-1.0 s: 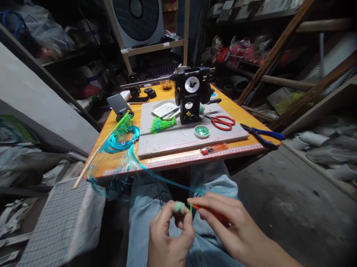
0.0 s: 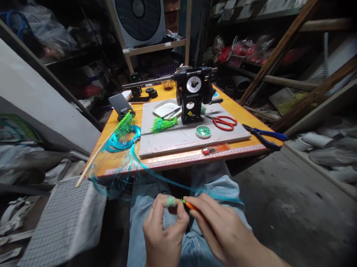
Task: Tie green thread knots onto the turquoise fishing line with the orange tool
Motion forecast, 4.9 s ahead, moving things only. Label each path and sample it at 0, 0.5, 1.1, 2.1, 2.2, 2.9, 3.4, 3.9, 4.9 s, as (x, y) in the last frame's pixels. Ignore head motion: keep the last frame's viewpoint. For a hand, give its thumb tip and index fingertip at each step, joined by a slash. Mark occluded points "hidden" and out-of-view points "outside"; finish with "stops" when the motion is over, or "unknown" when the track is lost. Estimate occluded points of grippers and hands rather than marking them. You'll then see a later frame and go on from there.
orange hook tool: (191, 207) (197, 214) (214, 218) (245, 196) (248, 194) (228, 213) (217, 212) (232, 204) (231, 204)
blue-handled pliers: (263, 136) (263, 136) (263, 136) (263, 155) (242, 193) (222, 218) (213, 216) (232, 206) (231, 206)
short green thread: (182, 201) (187, 210) (190, 208) (188, 199) (190, 200) (194, 207) (191, 217) (201, 202) (194, 191)
left hand: (179, 204)/(181, 210) (187, 206)/(185, 213) (192, 209)/(185, 219) (181, 202)/(180, 215) (184, 204)/(182, 217) (193, 209)/(194, 205) (188, 226)/(199, 248) (195, 206)/(201, 205) (193, 206)/(205, 203)
right hand: (197, 214)/(182, 204) (194, 216)/(190, 225) (205, 216)/(196, 209) (270, 161)/(255, 161) (247, 200)/(232, 188) (225, 222)/(221, 220) (213, 219)/(208, 215) (228, 212)/(222, 207) (225, 211)/(222, 207)

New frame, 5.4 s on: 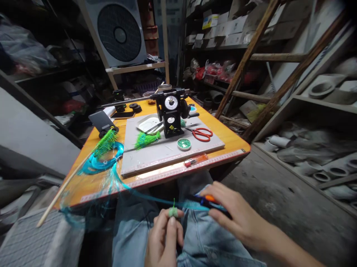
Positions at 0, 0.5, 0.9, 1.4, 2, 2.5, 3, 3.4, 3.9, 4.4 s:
orange hook tool: (210, 199) (222, 132) (220, 136) (208, 247) (206, 249) (206, 138) (211, 204) hidden hidden hidden
blue-handled pliers: (208, 203) (219, 177) (226, 159) (233, 141) stops
red-handled scissors: (200, 133) (200, 133) (214, 138) (197, 248) (195, 248) (203, 138) (206, 139) stops
orange-red lighter: (196, 161) (196, 161) (196, 161) (196, 161) (196, 161) (196, 161) (198, 195) (195, 227) (194, 230) (194, 230)
short green thread: (174, 203) (168, 204) (161, 210) (166, 229) (169, 233) (162, 229) (165, 220) (176, 223) stops
left hand: (176, 215)/(182, 215) (168, 213)/(179, 222) (159, 220)/(169, 234) (162, 235)/(175, 266) (165, 235)/(178, 265) (158, 228)/(171, 246) (162, 224)/(175, 244) (171, 230)/(181, 253) (175, 228)/(183, 254) (176, 228)/(183, 254)
right hand: (207, 203)/(202, 197) (215, 133)/(214, 131) (213, 142)/(211, 131) outside/(185, 265) outside (205, 139)/(200, 135) (197, 202)/(194, 205) (183, 199)/(188, 237) (181, 203)/(186, 241) (181, 202)/(189, 244)

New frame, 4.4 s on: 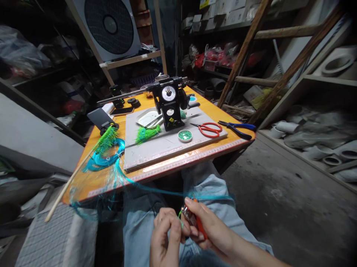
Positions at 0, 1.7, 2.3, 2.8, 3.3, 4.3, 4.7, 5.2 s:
orange hook tool: hidden (206, 241) (209, 224) (204, 226) (200, 237) (200, 242) (199, 244) (202, 242)
orange-red lighter: (197, 220) (202, 150) stops
short green thread: (180, 214) hidden (185, 233) (184, 230) (183, 231) (184, 231) (182, 236) (183, 234)
left hand: (179, 219)/(187, 242) (181, 228)/(191, 259) (175, 232)/(181, 233) (178, 231)/(183, 233) (179, 231)/(182, 228) (176, 237)/(179, 234) (173, 237)/(178, 241) (174, 237)/(175, 243)
right hand: (183, 194)/(193, 233) (200, 233)/(184, 235) (199, 235)/(191, 238) (201, 233)/(190, 236) (201, 238)/(194, 242) (197, 235)/(188, 238) (195, 240)/(187, 244) (195, 236)/(185, 242)

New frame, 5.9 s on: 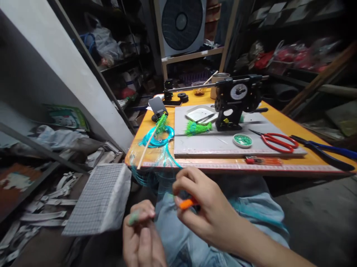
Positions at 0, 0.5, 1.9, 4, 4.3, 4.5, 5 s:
orange hook tool: (188, 203) (153, 172) (283, 214) (207, 127) (240, 129) (267, 161) (272, 198)
short green thread: hidden hidden hidden hidden hidden (235, 174) (240, 200)
left hand: (146, 227)/(148, 218) (133, 222)/(133, 217) (209, 188)/(204, 192) unknown
right hand: (184, 205)/(177, 202) (143, 172)/(140, 175) (262, 200)/(258, 210) (204, 130)/(203, 123) (218, 134)/(220, 138) (239, 166)/(242, 174) (247, 196)/(250, 207)

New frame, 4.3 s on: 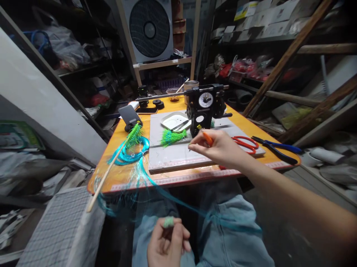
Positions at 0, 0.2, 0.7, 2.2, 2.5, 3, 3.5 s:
orange hook tool: (208, 139) (233, 174) (243, 213) (298, 239) (255, 256) (259, 238) (252, 228)
short green thread: hidden (206, 192) (214, 222) (212, 229) (218, 223) (228, 241) (212, 216)
left hand: (181, 220)/(180, 223) (185, 212)/(189, 216) (216, 231)/(208, 232) (214, 241)/(201, 237) (217, 244)/(206, 241) (208, 227)/(208, 224) (218, 224)/(219, 232)
right hand: (189, 146)/(192, 149) (209, 184)/(213, 190) (219, 217)/(224, 226) (246, 222)/(245, 223) (223, 246)/(215, 250) (231, 233)/(228, 243) (232, 229)/(225, 233)

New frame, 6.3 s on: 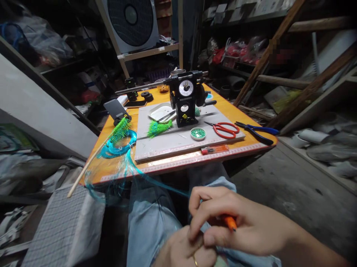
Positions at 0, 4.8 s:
orange hook tool: (230, 222) (217, 174)
orange-red lighter: (214, 150) (211, 166)
right hand: (202, 235)/(190, 237) (208, 169)/(199, 156)

